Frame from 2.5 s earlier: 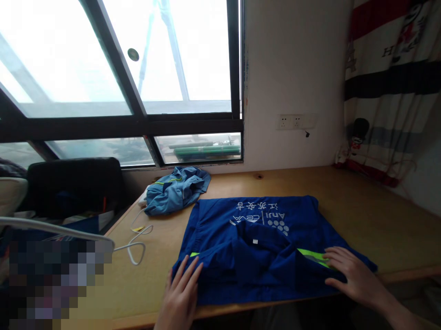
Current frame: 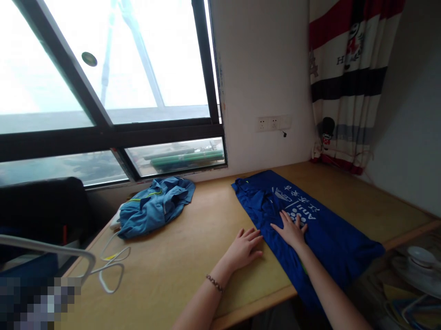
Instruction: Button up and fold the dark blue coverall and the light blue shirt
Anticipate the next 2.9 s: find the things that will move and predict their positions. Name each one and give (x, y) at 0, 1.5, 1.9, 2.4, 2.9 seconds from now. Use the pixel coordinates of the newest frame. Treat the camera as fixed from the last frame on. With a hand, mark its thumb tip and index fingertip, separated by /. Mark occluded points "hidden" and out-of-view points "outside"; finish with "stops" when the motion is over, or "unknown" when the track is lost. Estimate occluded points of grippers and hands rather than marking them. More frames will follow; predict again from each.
dark blue coverall: (303, 225) (307, 211) stops
light blue shirt: (155, 207) (155, 207) (156, 205) (185, 220) (229, 230)
left hand: (263, 256)/(266, 238) (219, 225)/(221, 220) (170, 223)/(167, 219) (207, 234)/(208, 234) (197, 268)/(190, 258)
right hand: (274, 223)/(280, 213) (245, 222)/(241, 223) (244, 221)/(242, 223) (245, 218)/(243, 219) (247, 222)/(244, 222)

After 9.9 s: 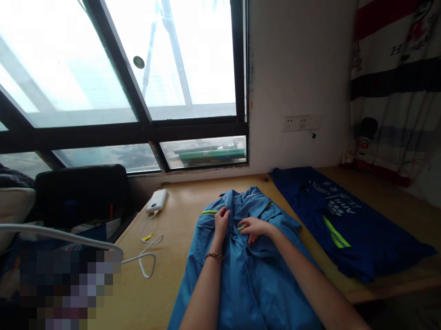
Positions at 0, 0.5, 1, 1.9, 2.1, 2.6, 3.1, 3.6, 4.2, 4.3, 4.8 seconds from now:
light blue shirt: (245, 258) (252, 253) (239, 252) (243, 258) (244, 261) (245, 263) (245, 258) (246, 254) (243, 252) (242, 251) (244, 249)
left hand: (229, 209)/(231, 208) (203, 206)/(203, 206) (219, 203)/(213, 192) (259, 303)/(252, 280) outside/(268, 310) (253, 306)/(254, 279) (236, 209)/(240, 204) (241, 214)/(235, 206) (229, 211)/(230, 208) (230, 211)/(231, 209) (235, 208)/(232, 209)
right hand: (242, 236)/(236, 231) (274, 205)/(277, 202) (287, 181)/(292, 175) unknown

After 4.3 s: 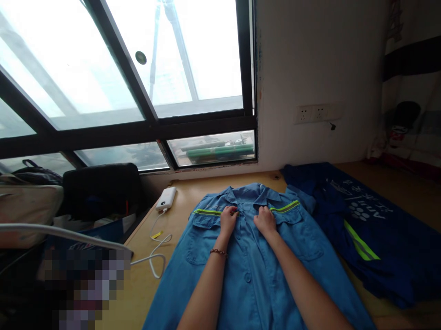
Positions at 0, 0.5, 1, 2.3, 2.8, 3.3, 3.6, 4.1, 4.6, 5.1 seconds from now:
left hand: (237, 212)/(238, 209) (242, 209)/(239, 210) (243, 211)/(241, 211) (246, 212)/(241, 209) (245, 204)/(243, 199) (245, 229)/(247, 228) (247, 230)/(245, 231) (247, 230)/(245, 228) (248, 229)/(246, 228) (247, 230)/(240, 228)
right hand: (259, 216)/(258, 213) (248, 209)/(242, 210) (247, 210)/(245, 210) (248, 217)/(247, 206) (253, 235)/(255, 231) (257, 226)/(254, 225) (255, 228)/(252, 226) (249, 228)/(247, 228) (251, 228)/(248, 227) (248, 234)/(248, 229)

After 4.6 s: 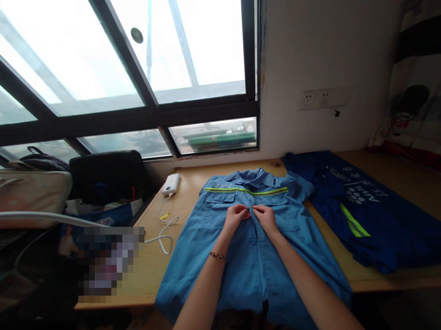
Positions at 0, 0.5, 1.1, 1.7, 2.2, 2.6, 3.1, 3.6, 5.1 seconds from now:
left hand: (250, 209)/(248, 209) (249, 210)/(242, 209) (251, 210)/(243, 206) (252, 194)/(248, 189) (253, 212)/(253, 207) (253, 211)/(251, 213) (253, 210)/(249, 211) (254, 210)/(250, 212) (252, 212)/(245, 207)
right hand: (252, 209)/(250, 208) (250, 214)/(249, 210) (253, 214)/(251, 206) (252, 218)/(258, 215) (260, 211)/(259, 213) (259, 211)/(255, 212) (257, 210)/(254, 209) (254, 212)/(254, 211) (253, 215)/(251, 206)

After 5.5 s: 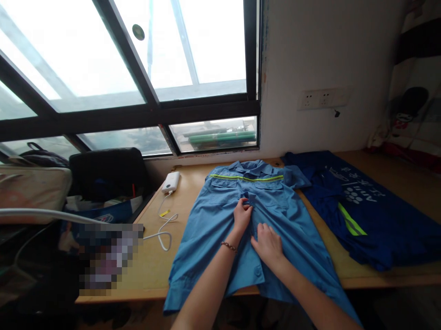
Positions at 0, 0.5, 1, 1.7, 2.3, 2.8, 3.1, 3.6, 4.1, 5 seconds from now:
light blue shirt: (252, 224) (252, 218) (252, 215) (251, 215) (253, 214) (253, 214) (253, 215) (254, 214) (254, 214) (253, 210)
left hand: (253, 207)/(249, 201) (252, 200)/(249, 194) (254, 218)/(254, 213) (255, 217)/(251, 216) (254, 215)/(252, 215) (256, 213)/(253, 214) (256, 215)/(249, 213) (252, 213)/(246, 210) (254, 214)/(247, 211) (254, 213)/(254, 201)
right hand: (255, 235)/(257, 231) (266, 220)/(263, 222) (269, 209)/(269, 215) (259, 214)/(257, 218) (260, 212)/(258, 216) (256, 217)/(258, 219) (255, 220)/(257, 218) (255, 218)/(254, 209) (253, 222)/(252, 205) (276, 239)/(262, 229)

